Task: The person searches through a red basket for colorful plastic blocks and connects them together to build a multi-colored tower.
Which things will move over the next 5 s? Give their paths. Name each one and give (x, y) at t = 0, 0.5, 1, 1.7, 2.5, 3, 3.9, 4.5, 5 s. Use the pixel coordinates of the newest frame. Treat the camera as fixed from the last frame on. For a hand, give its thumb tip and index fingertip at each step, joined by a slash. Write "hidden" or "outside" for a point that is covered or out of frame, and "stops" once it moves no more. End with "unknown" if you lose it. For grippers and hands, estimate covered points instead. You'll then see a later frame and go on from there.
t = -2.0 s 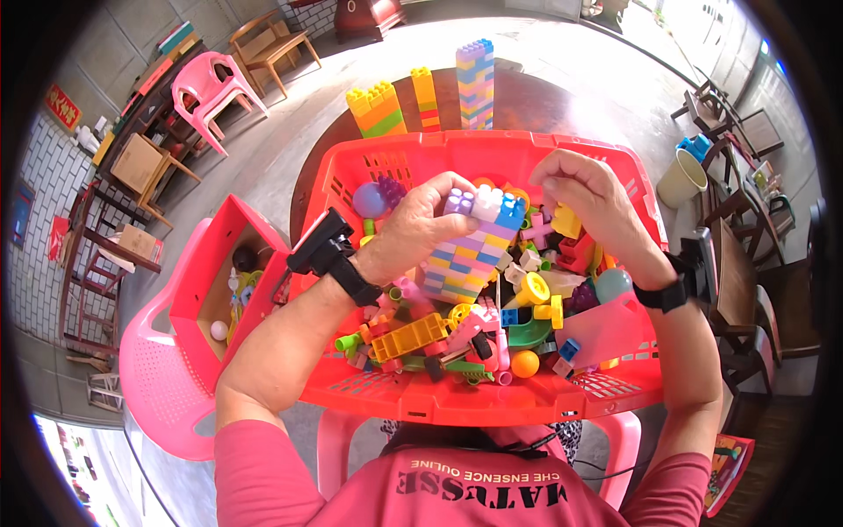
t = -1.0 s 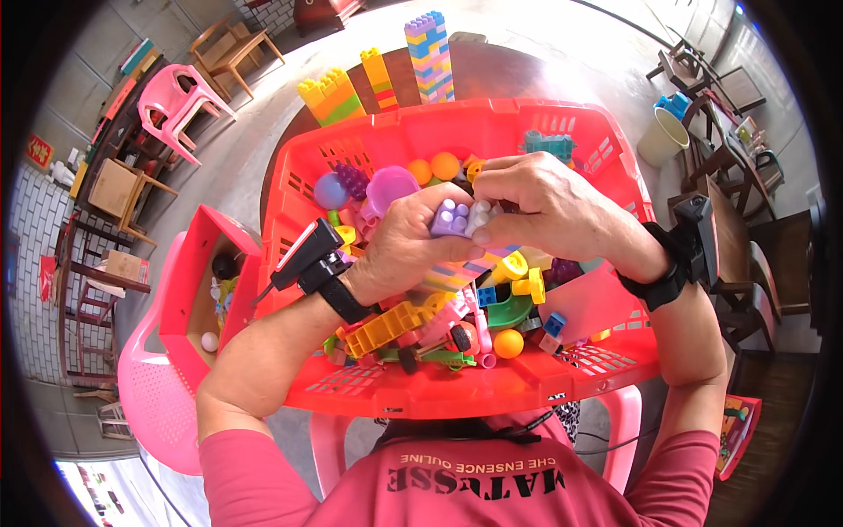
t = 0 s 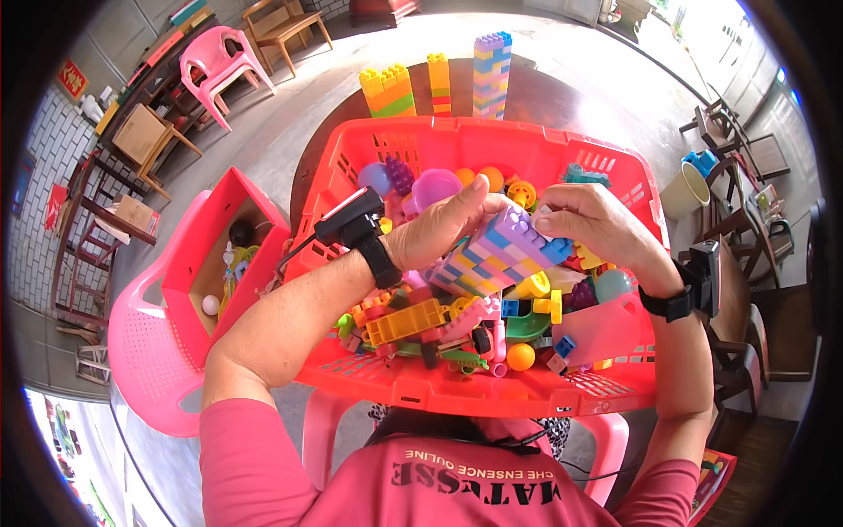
multicolored block tower: (498, 257) (508, 249) (521, 257) (520, 264) (481, 255) (468, 233) (429, 176) (433, 181) (437, 185)
small white block: (541, 217) (541, 204) (536, 210) (522, 224) (488, 209) (453, 175) (398, 128) (403, 130) (408, 130)
left hand: (479, 171)/(523, 222) (524, 244)/(519, 221) (526, 261)/(531, 233) (525, 261)/(516, 240) (487, 248)/(507, 193) (472, 220)/(471, 161) (438, 156)/(420, 109) (438, 160)/(425, 120) (433, 161)/(432, 119)
right hand: (536, 223)/(548, 223) (539, 215)/(550, 207) (539, 229)/(545, 206) (525, 243)/(542, 222) (559, 184)/(557, 183) (558, 229)/(558, 229) (557, 287)/(542, 275) (564, 269)/(550, 240) (523, 280)/(515, 242)

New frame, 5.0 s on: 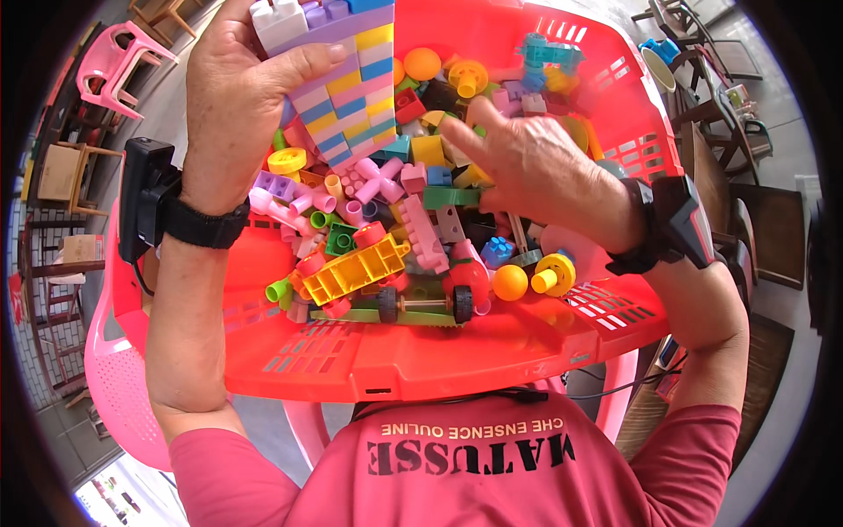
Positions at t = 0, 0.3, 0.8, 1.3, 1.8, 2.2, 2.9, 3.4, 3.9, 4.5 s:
multicolored block tower: (340, 82) (337, 82) (344, 79) (346, 80) (346, 77) (345, 80) (360, 81) (353, 85) (355, 94) (353, 95)
small white block: (278, 22) (275, 22) (277, 23) (272, 27) (270, 28) (274, 28) (288, 40) (296, 35) (301, 42) (306, 42)
teal toy block piece: (549, 57) (549, 57) (549, 57) (549, 57) (549, 57) (549, 57) (549, 57) (539, 48) (542, 55) (528, 75)
green curved piece: (450, 198) (450, 198) (450, 198) (444, 178) (461, 143) (443, 106) (420, 77) stops
left hand: (326, 51)/outside (325, 50)/outside (333, 52)/outside (341, 57)/(314, 1) (337, 58)/(311, 1) (344, 60)/(317, 2) (359, 73)/(332, 12) (364, 70)/(330, 10) (367, 77)/(333, 18) (368, 76)/(334, 20)
right hand: (489, 184)/(470, 137) (487, 126)/(474, 81) (522, 170)/(525, 163) (502, 219)/(478, 215) (483, 181)/(462, 157) (516, 188)/(488, 171) (553, 134)/(529, 105) (543, 93)/(529, 70) (569, 85)/(550, 65) (549, 101)/(528, 68)

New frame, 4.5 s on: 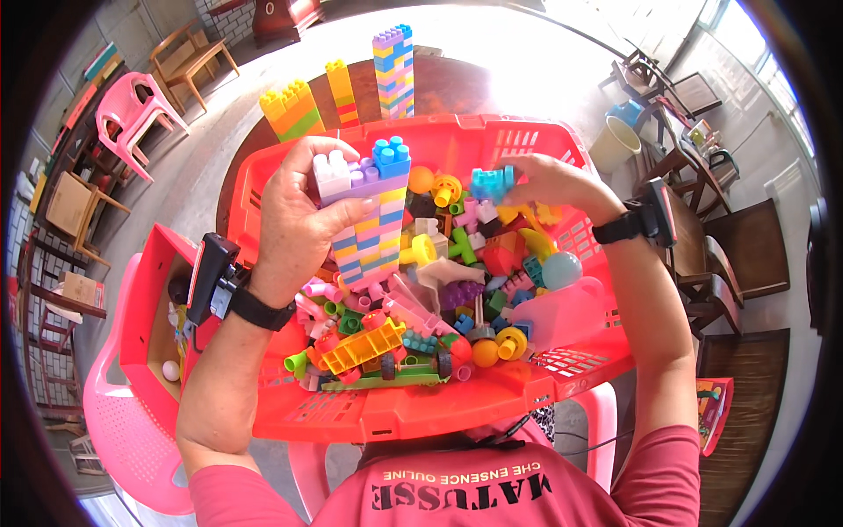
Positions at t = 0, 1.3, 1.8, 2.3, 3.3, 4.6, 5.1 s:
multicolored block tower: (365, 217) (358, 210) (366, 213) (364, 212) (410, 224) (441, 246) (436, 244)
small white block: (332, 174) (310, 168) (318, 172) (310, 173) (373, 193) (424, 211) (428, 212)
small yellow block: hidden hidden hidden hidden (507, 157) (460, 197) (459, 205)
teal toy block piece: (493, 183) (455, 272) stops
left hand: (374, 203)/(351, 159) (357, 195)/(331, 150) (365, 201)/(340, 157) (357, 199)/(331, 155) (411, 223)/(402, 177) (440, 246)/(430, 210) (445, 246)/(430, 213)
right hand: (513, 200)/(494, 173) (520, 193)/(513, 183) (496, 266)/(477, 255) (518, 211)/(514, 206) (516, 138)/(497, 134) (468, 212)/(477, 187) (468, 218)/(462, 190)

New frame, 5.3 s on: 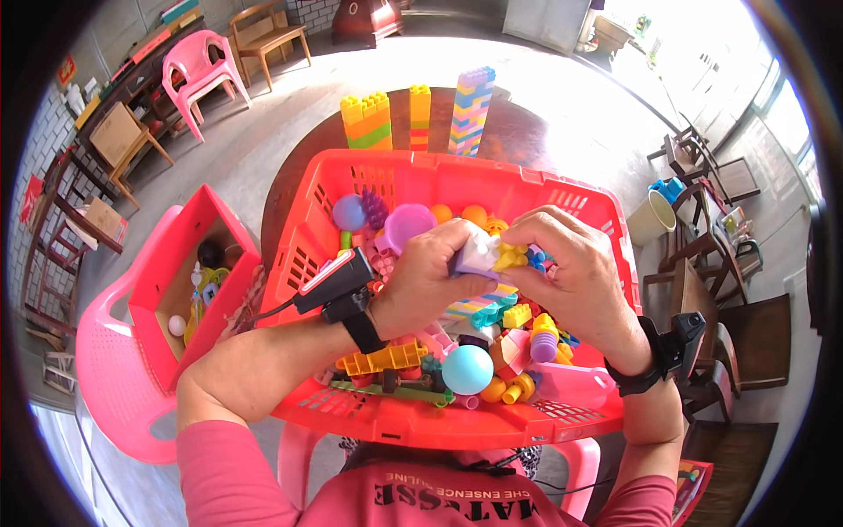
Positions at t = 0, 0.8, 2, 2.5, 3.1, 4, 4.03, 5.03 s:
multicolored block tower: (481, 281) (488, 279) (445, 254) (430, 227) (438, 245) (474, 284) (478, 287) (480, 295)
small white block: (479, 252) (483, 246) (422, 203) (389, 166) (401, 185) (451, 242) (458, 249) (470, 268)
small yellow block: (511, 256) (508, 250) (448, 201) (417, 160) (428, 181) (482, 247) (489, 253) (497, 263)
long yellow block: hidden hidden (511, 312) (506, 308) (538, 209) (544, 210) (546, 205) (494, 248)
left hand: (492, 286)/(482, 256) (497, 286)/(485, 250) (454, 240)/(447, 175) (430, 201)/(415, 143) (437, 219)/(426, 164) (470, 261)/(473, 213) (476, 270)/(480, 220) (492, 287)/(501, 204)
right hand: (511, 272)/(513, 242) (498, 270)/(508, 240) (529, 318)/(520, 294) (521, 315)/(521, 297) (544, 219)/(550, 221) (555, 212)/(553, 202) (558, 211)/(558, 198) (510, 269)/(510, 234)

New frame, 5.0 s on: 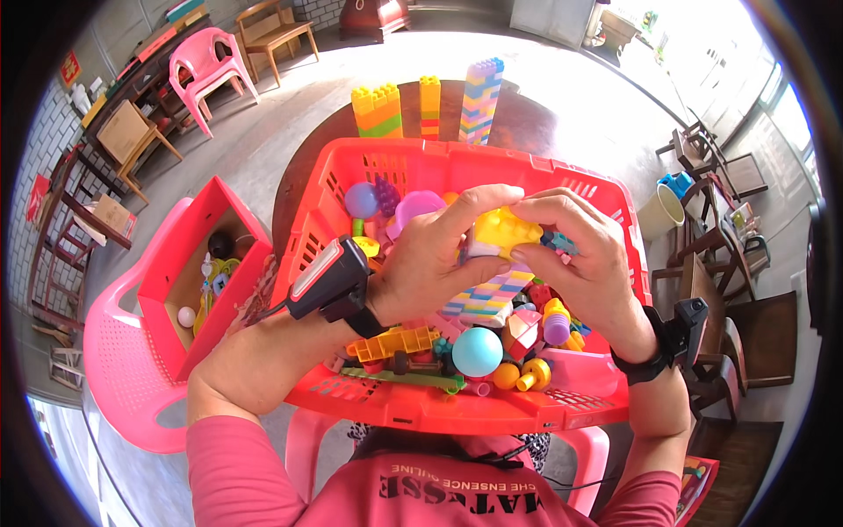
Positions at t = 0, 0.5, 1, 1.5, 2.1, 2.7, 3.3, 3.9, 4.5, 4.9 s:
multicolored block tower: (493, 277) (493, 274) (488, 258) (486, 259) (480, 257) (478, 253) (474, 255) (493, 264) (494, 282) (486, 277)
small white block: (482, 250) (485, 246) (480, 228) (470, 224) hidden hidden hidden hidden hidden hidden
small yellow block: (509, 246) (513, 251) (507, 231) (497, 226) hidden hidden hidden hidden hidden hidden
long yellow block: (506, 229) (508, 226) (498, 211) (488, 209) (470, 202) (467, 197) (468, 197) (494, 224) (491, 250) (497, 243)
small white block: hidden hidden hidden hidden hidden hidden hidden (541, 222) (533, 252) (527, 238)
left hand: (504, 269)/(512, 186) (481, 276)/(503, 192) (483, 267)/(486, 187) (480, 257)/(478, 185) (473, 227)/(456, 176) (473, 222)/(469, 169) (473, 215)/(474, 175) (488, 251)/(496, 201) (494, 279)/(497, 225) (489, 271)/(509, 220)
right hand: (522, 250)/(522, 215) (528, 247)/(524, 211) (512, 259)/(504, 185) (506, 252)/(495, 186) (547, 235)/(543, 231) (555, 257)/(558, 255) (566, 248)/(568, 244) (545, 237)/(544, 207) (529, 267)/(532, 236) (526, 259)/(532, 234)

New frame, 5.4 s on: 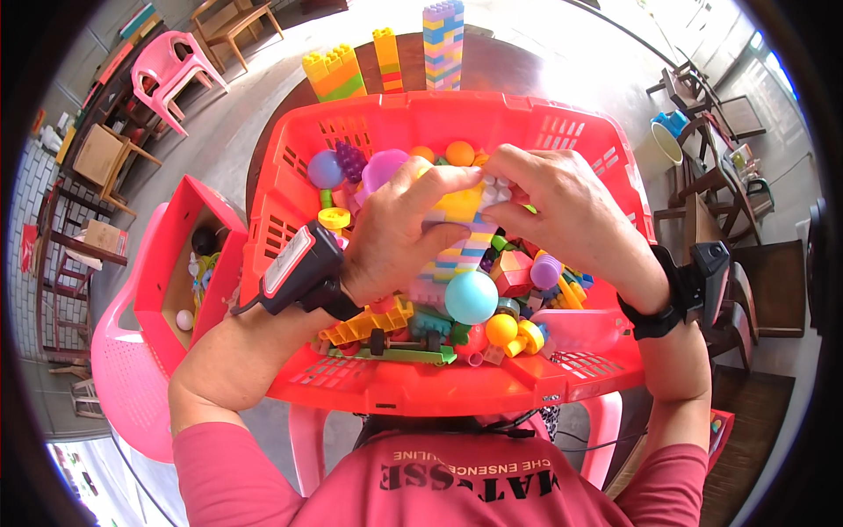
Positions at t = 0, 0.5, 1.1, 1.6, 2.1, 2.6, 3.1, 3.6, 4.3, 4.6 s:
multicolored block tower: (461, 240) (450, 228) (451, 236) (447, 239) (442, 234) (442, 227) (439, 228) (435, 237) stops
long yellow block: (458, 202) (444, 191) (443, 199) (443, 188) (430, 183) (438, 189) (428, 189) (411, 188) stops
small white block: (495, 192) (473, 179) (474, 191) (475, 187) (467, 179) (467, 184) (474, 193) (461, 195) (454, 199) (455, 198)
long pink block: hidden hidden hidden hidden (545, 205) (526, 146) (529, 141) (534, 143) hidden hidden
left hand: (463, 230)/(475, 172) (446, 215)/(474, 167) (446, 219)/(471, 176) (450, 201)/(465, 170) (449, 193)/(458, 166) (447, 181)/(462, 162) (401, 135)/(452, 137) (438, 209)/(438, 175) (439, 213)/(428, 179) (440, 221)/(433, 180)
right hand: (491, 207)/(498, 177) (534, 166)/(527, 153) (550, 223)/(550, 217) (550, 237)/(557, 229) (554, 201)/(553, 195) (549, 152)/(527, 144) (553, 162)/(536, 145) (534, 167)/(541, 156) (548, 195)/(539, 176) (526, 193)/(527, 176)

